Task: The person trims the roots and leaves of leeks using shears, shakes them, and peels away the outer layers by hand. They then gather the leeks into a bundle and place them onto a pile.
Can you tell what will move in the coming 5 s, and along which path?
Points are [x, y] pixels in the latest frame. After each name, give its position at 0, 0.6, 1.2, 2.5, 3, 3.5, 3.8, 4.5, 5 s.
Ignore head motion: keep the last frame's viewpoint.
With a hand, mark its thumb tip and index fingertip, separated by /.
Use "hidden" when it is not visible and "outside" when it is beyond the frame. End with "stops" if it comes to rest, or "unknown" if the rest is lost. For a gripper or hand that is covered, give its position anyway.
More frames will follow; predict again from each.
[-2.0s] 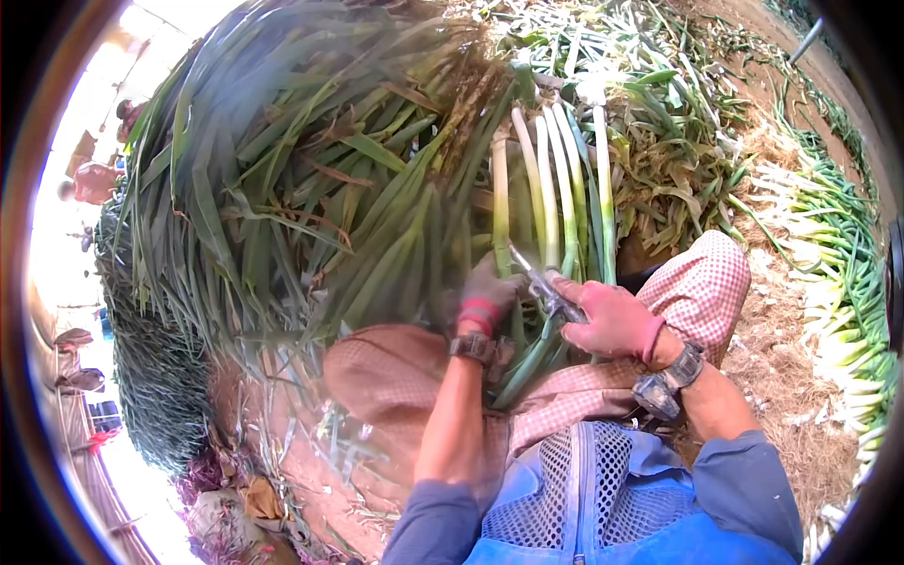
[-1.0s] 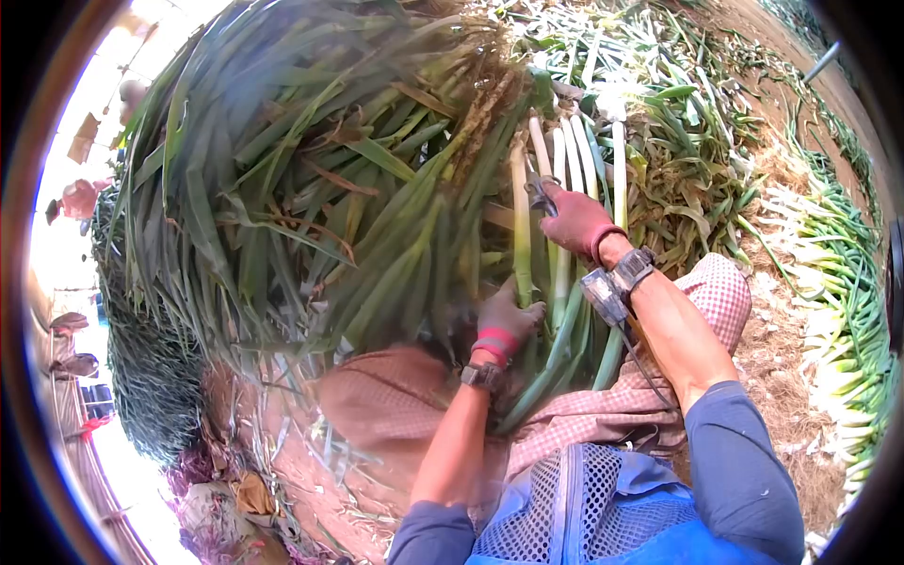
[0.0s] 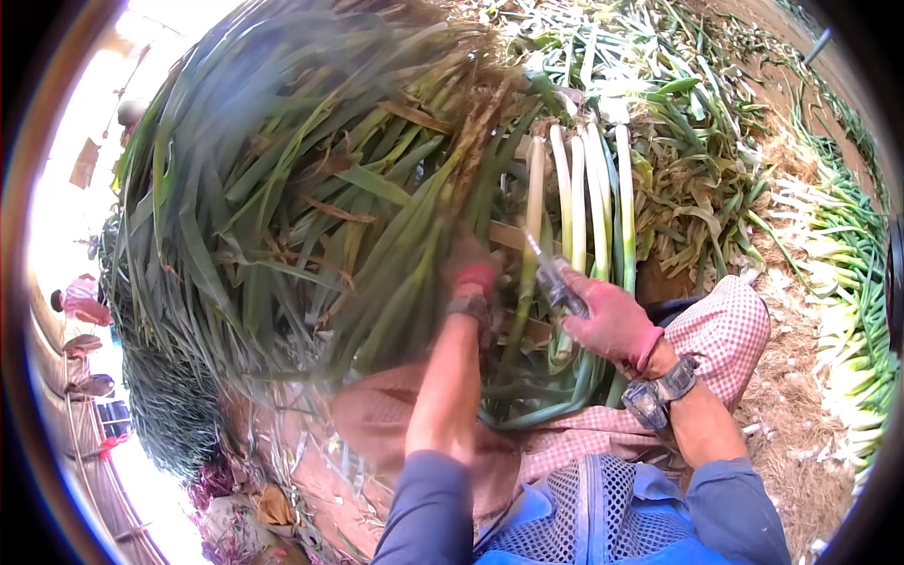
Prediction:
metal trimming shears: [554, 280] [570, 256] [498, 243] [505, 228] [492, 263] [502, 170] [507, 169] [524, 255] [469, 276]
leek: hidden hidden [440, 194] [454, 178] [455, 202] [460, 194] [463, 194] [574, 285] [582, 298]
handful of green leek leaves: [459, 212] [437, 94] hidden hidden hidden hidden hidden hidden hidden
left hand: [499, 249]/[461, 220] [405, 32]/[422, 32] [430, 202]/[413, 185] [442, 196]/[428, 200] [439, 203]/[433, 211] [438, 202]/[435, 215] [438, 204]/[436, 216] [545, 340]/[540, 339] [430, 244]/[416, 230]
right hand: [567, 314]/[562, 260] [578, 288]/[576, 231] [511, 283]/[507, 227] [515, 259]/[511, 206] [497, 300]/[496, 246] [507, 191]/[514, 157] [514, 189]/[518, 157] [532, 292]/[526, 236] [478, 303]/[476, 250]

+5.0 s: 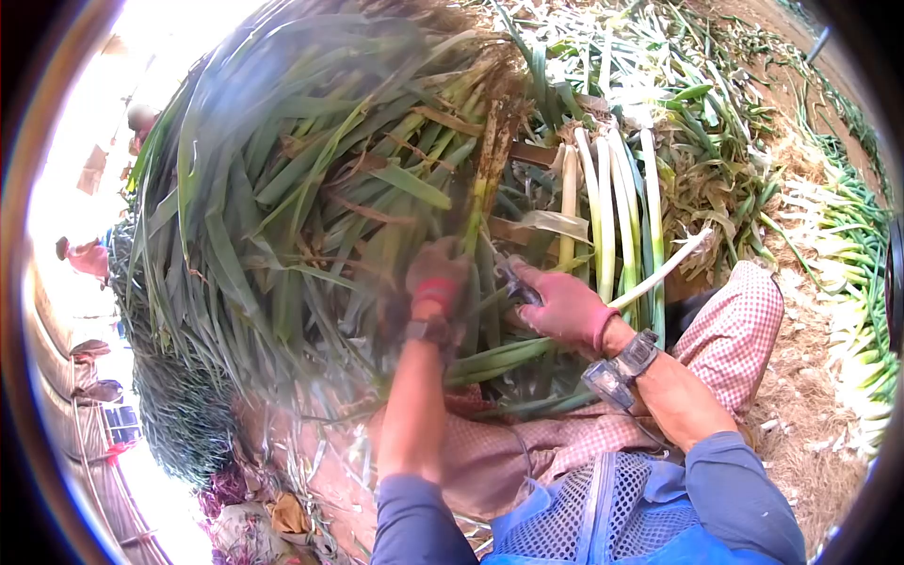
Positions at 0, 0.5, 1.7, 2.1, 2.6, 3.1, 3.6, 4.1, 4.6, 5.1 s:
metal trimming shears: [514, 280] [509, 268] [507, 194] [512, 194] [552, 289] [504, 303] [519, 187] [534, 185] [549, 277] [509, 285]
leek: [475, 219] [473, 216] [480, 211] [485, 214] [575, 259] [540, 243] stops
leek: hidden hidden hidden hidden [476, 219] [471, 234] [476, 216] [484, 211] [517, 241] [521, 214]
left hand: [468, 249]/[452, 235] [482, 247]/[457, 230] [489, 250]/[466, 236] [492, 249]/[471, 239] [570, 330]/[559, 315] [468, 280]/[460, 280] [472, 257]/[458, 243] [476, 261]/[468, 258] [516, 295]/[497, 286] [451, 278]/[444, 270]
right hand: [525, 305]/[519, 254] [520, 291]/[517, 247] [526, 212]/[518, 181] [537, 216]/[528, 186] [569, 317]/[554, 268] [521, 329]/[512, 289] [523, 203]/[524, 170] [539, 202]/[540, 171] [560, 308]/[551, 257] [521, 308]/[515, 264]

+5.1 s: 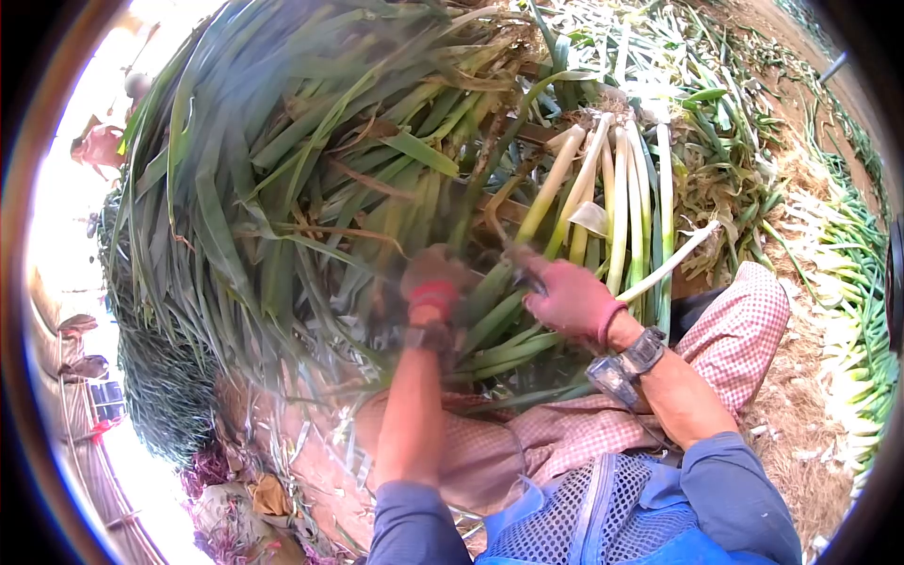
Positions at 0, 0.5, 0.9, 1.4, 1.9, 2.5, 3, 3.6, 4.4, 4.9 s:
metal trimming shears: [520, 268] [507, 194] [518, 291] [511, 197] [537, 229] [585, 258] [731, 267] hidden hidden hidden
leek: [629, 295] [629, 295] [629, 295] [629, 295] [629, 295] [629, 295] [629, 295] [689, 207] [591, 201] [586, 204]
leek: [559, 236] [559, 236] [559, 236] [559, 236] [559, 236] [559, 236] [559, 236] [559, 236] [576, 189] [571, 199]
leek: [528, 229] [528, 229] [528, 229] [528, 229] [528, 229] [528, 229] [552, 178] [554, 187] stops
leek: [460, 226] [462, 219] [474, 228] [478, 220] [485, 214] [499, 205] [526, 186] [529, 186] [537, 183] [539, 178]
loose pale green leek leaf: hidden hidden hidden hidden hidden hidden hidden hidden [563, 245] [618, 317]
left hand: [455, 257]/[447, 250] [459, 247]/[445, 240] [454, 238]/[438, 237] [450, 226]/[442, 240] [462, 225]/[444, 224] [498, 231]/[480, 230] [538, 206]/[517, 194] [536, 195]/[518, 191] [570, 208]/[530, 166] [567, 229]/[524, 170]
right hand: [533, 293]/[527, 248] [515, 214]/[513, 177] [529, 318]/[519, 271] [522, 223]/[518, 189] [545, 255]/[542, 219] [588, 298]/[585, 249] [723, 284]/[739, 267] [668, 190]/[664, 192] [576, 288]/[580, 263] [708, 302]/[701, 302]

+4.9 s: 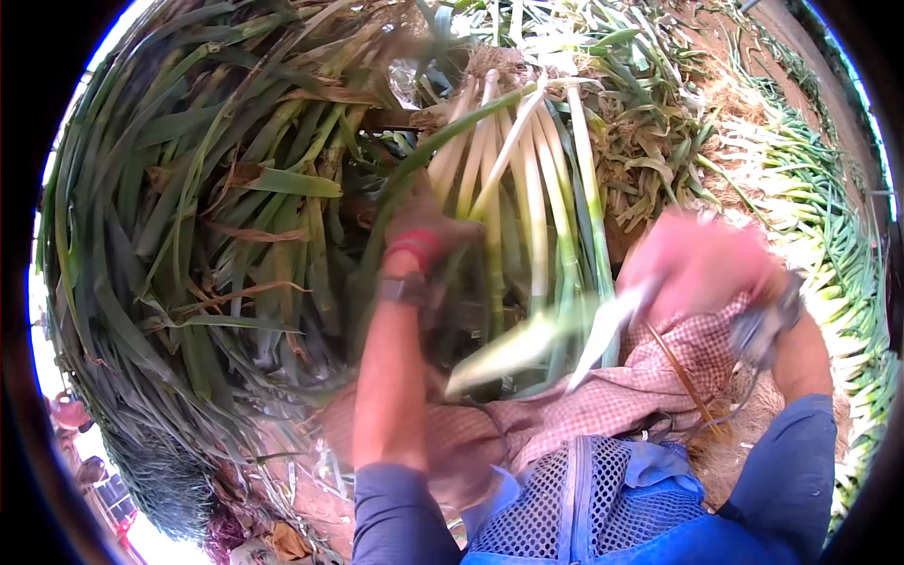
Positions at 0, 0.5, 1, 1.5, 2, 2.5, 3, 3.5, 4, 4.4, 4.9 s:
leek: [444, 184] [442, 189] [437, 190] [454, 183] [456, 179] [462, 173] hidden hidden hidden hidden hidden
bundle of peeled leeks: hidden hidden hidden hidden hidden [509, 206] [473, 199] [486, 167] hidden hidden outside
loose green leek leaf: hidden [515, 256] [614, 68] [717, 60] hidden hidden hidden hidden hidden hidden hidden
left hand: [475, 222]/[415, 167] [466, 218]/[416, 161] [468, 214]/[414, 161] [467, 214]/[419, 159] [465, 212]/[421, 157] [466, 212]/[425, 158] [449, 191]/[438, 167] [536, 196]/[475, 120] unknown
right hand: [654, 299]/[644, 297] [511, 253]/[527, 257] [678, 49]/[662, 65] [602, 181]/[609, 182] [586, 179]/[585, 178] [541, 173]/[565, 169] [486, 167]/[478, 172] [513, 140]/[483, 130] unknown

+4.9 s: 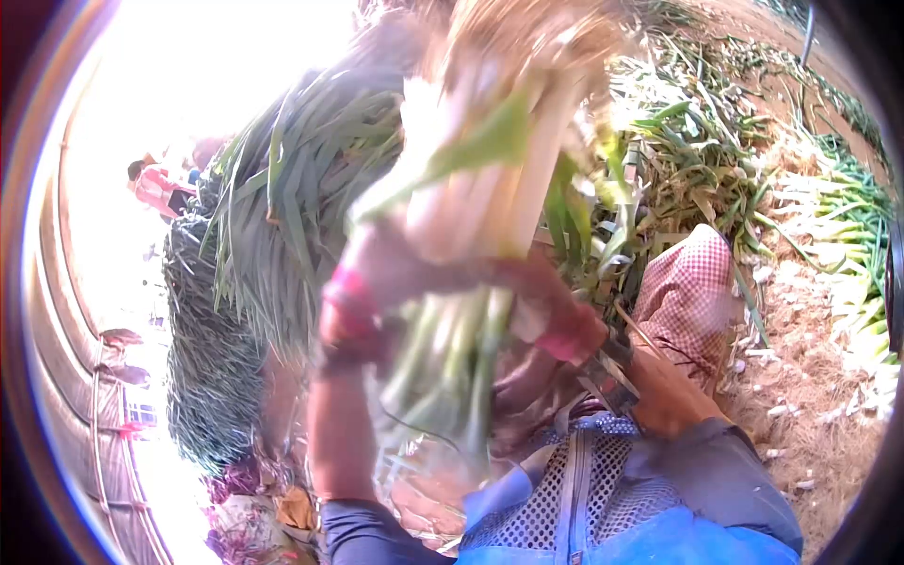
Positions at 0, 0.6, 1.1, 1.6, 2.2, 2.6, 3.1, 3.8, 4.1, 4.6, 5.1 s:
bundle of peeled leeks: [466, 254] [487, 267] [484, 272] [492, 283] [499, 273] [501, 283] [493, 279] [479, 265] [472, 263] [460, 265] [441, 259]
handful of leek peelings: hidden hidden hidden hidden hidden hidden hidden hidden hidden [575, 172] [620, 130]
left hand: [463, 270]/[440, 222] [488, 280]/[467, 272] [506, 280]/[463, 263] [517, 291]/[464, 248] [508, 277]/[466, 236] [504, 275]/[441, 233] [476, 263]/[455, 247] [474, 320]/[462, 286] [480, 306]/[432, 252] [475, 329]/[447, 293] [460, 319]/[431, 298]
right hand: [481, 260]/[454, 233] [490, 284]/[481, 277] [496, 206]/[502, 194] [499, 206]/[516, 183] [548, 157]/[556, 162] [556, 281]/[548, 288] [506, 290]/[498, 285] [459, 297]/[482, 302] [545, 224]/[559, 197] [514, 187]/[515, 177] [604, 97]/[596, 96]

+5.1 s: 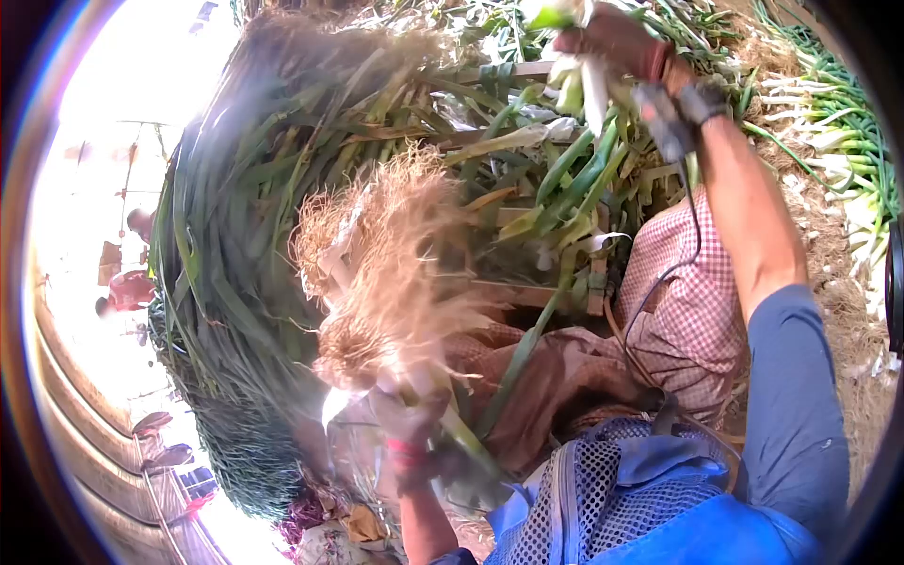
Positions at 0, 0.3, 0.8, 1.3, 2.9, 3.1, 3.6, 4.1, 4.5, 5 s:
bundle of peeled leeks: [393, 318] [398, 333] [444, 307] [396, 335] [404, 336] [408, 327] [444, 326] [455, 363] [456, 379] [469, 380]
handful of leek peelings: hidden [420, 134] [467, 119] [492, 174] [537, 80] hidden hidden hidden hidden hidden
left hand: [436, 385]/[397, 364] [440, 395]/[403, 374] [453, 362]/[409, 324] [423, 388]/[404, 362] [423, 397]/[401, 370] [424, 392]/[401, 364] [463, 371]/[397, 310] [507, 354]/[416, 298] [588, 412]/[512, 358] [603, 355]/[587, 322]
right hand: [544, 36]/[532, 36] [433, 218]/[413, 206] [486, 114]/[486, 114] [501, 237]/[491, 221] [535, 67]/[536, 75] [485, 194]/[481, 135] [622, 176]/[593, 129] [422, 333]/[403, 268] [435, 286]/[489, 246] [464, 331]/[496, 268]

